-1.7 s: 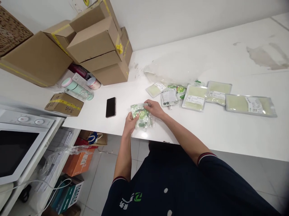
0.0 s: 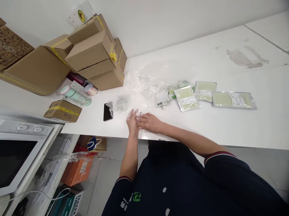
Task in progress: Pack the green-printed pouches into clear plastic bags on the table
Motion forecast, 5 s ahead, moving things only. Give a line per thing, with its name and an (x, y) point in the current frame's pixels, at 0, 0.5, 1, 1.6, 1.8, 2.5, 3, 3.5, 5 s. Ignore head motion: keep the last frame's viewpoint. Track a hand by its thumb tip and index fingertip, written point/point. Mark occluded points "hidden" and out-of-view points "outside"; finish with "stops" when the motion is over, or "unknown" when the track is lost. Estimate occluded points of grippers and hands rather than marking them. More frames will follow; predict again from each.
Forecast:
clear bubble wrap bag: (140, 95) (131, 114) (131, 114) (131, 114) (131, 114) (132, 113) (133, 115) (136, 112) (140, 117)
green kiwi-print spouted pouch: (162, 98) (161, 98) (156, 101) (144, 119) (143, 120) (141, 121) (140, 127) (142, 120) (144, 118)
left hand: (134, 111)/(132, 109) (139, 118)/(144, 116) (136, 132)/(137, 127) (137, 132)/(136, 128) (136, 133)/(134, 127) (131, 130)/(134, 127) (129, 133)/(132, 130) (130, 115)/(131, 116) (134, 118)/(134, 116)
right hand: (140, 124)/(140, 126) (162, 106)/(160, 100) (166, 98)/(163, 102) (151, 114)/(148, 113) (148, 113)/(146, 113) (150, 130)/(143, 119) (152, 123)/(148, 123) (150, 111)/(147, 108) (144, 115)/(146, 108)

